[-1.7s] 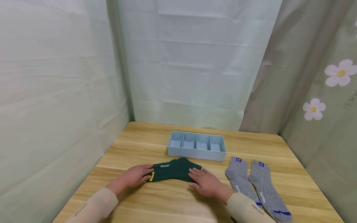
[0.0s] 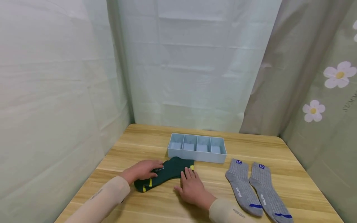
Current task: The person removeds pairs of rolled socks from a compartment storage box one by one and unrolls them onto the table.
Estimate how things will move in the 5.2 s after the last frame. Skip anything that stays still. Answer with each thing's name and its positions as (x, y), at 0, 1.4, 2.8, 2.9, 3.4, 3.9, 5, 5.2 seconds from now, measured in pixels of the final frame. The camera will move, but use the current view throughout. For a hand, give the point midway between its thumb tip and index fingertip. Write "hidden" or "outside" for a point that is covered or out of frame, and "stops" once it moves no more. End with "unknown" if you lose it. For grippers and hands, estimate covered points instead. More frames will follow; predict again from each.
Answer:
dark green sock with yellow marks: (169, 170) (162, 174) (159, 177) (159, 177) (159, 171) (159, 170) (158, 167) (158, 167)
dark green sock with yellow marks: (168, 177) (161, 182) (159, 186) (160, 185) (163, 182) (162, 184) (161, 188) (161, 188)
left hand: (153, 172) (156, 168) (157, 168) (157, 168) (152, 163) (152, 160) (138, 156) (138, 158)
right hand: (171, 181) (155, 191) (149, 197) (149, 198) (154, 192) (156, 190) (164, 182) unknown

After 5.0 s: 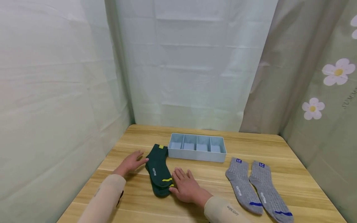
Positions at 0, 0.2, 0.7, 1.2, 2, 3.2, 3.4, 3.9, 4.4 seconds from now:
dark green sock with yellow marks: (158, 167) (158, 167) (158, 167) (158, 167) (158, 166) (149, 163) (142, 164) (140, 165) (139, 168)
left hand: (139, 156) (139, 158) (140, 160) (142, 160) (140, 158) (130, 157) (123, 157) (132, 156) (136, 170)

